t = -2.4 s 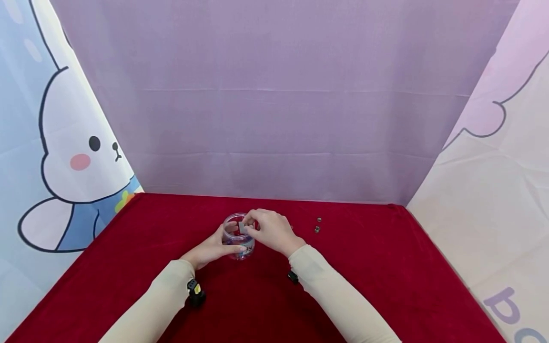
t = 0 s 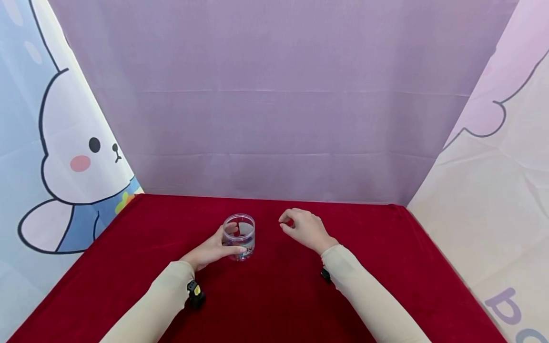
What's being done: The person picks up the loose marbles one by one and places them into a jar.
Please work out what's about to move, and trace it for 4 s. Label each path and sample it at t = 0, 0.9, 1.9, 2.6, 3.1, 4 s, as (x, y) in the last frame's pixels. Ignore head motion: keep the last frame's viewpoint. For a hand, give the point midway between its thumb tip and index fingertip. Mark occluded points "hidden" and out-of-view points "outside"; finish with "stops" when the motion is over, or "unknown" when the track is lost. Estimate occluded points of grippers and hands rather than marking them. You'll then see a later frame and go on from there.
right hand: (280, 226) (304, 219) (313, 232) (314, 234) (314, 233) (305, 227)

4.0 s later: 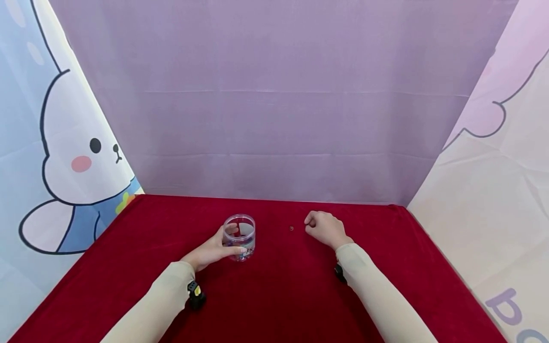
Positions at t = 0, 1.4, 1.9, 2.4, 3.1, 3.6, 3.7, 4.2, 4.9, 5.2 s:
green glass marble: (306, 225) (278, 220) (264, 223) (251, 226) (242, 228) hidden hidden hidden hidden hidden
right hand: (305, 227) (278, 222) (262, 225) (248, 228) (241, 230) (248, 229) (252, 227) (272, 225) (293, 226) (302, 227)

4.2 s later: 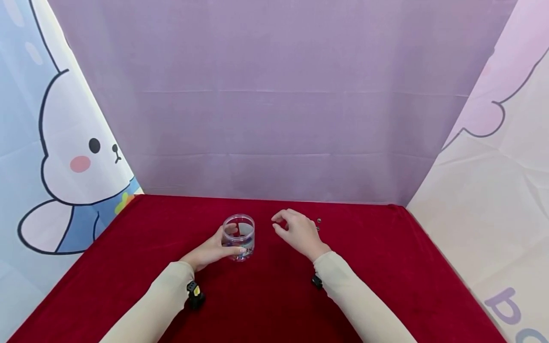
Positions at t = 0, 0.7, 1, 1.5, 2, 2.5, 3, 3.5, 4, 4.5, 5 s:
green glass marble: (318, 229) (318, 229) (318, 229) (318, 229) (318, 229) (317, 227) (317, 227) (318, 227) (315, 226) (304, 223) (292, 221)
right hand: (272, 225) (293, 226) (302, 227) (315, 228) (316, 229) (316, 230) (316, 230) (317, 230) (313, 229) (302, 226) (289, 224)

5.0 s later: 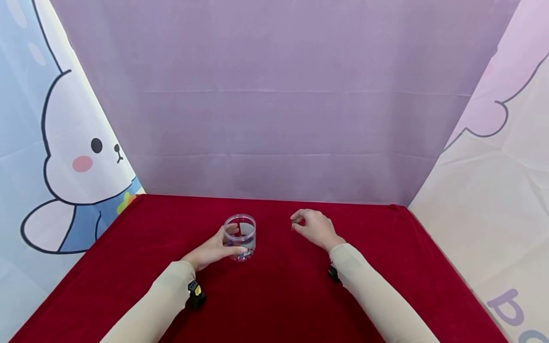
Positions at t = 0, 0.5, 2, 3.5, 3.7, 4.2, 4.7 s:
green glass marble: (293, 221) (280, 220) (251, 222) hidden hidden hidden hidden
right hand: (290, 224) (277, 223) (249, 225) (256, 227) (262, 227) (277, 227) (290, 226)

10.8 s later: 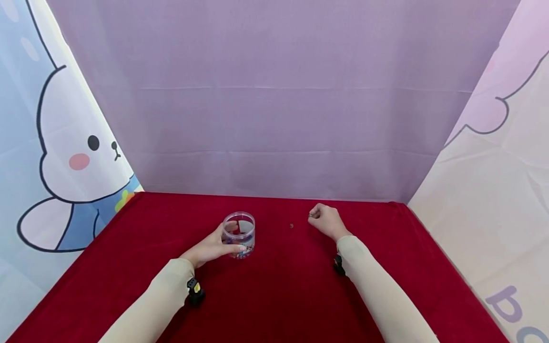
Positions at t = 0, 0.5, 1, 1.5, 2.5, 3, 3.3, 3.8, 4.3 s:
green glass marble: (311, 215) (300, 214) (282, 214) (267, 215) (246, 223) hidden hidden hidden hidden
right hand: (308, 219) (297, 217) (279, 217) (264, 219) (244, 226) (247, 225) (250, 225) (258, 224) (269, 220)

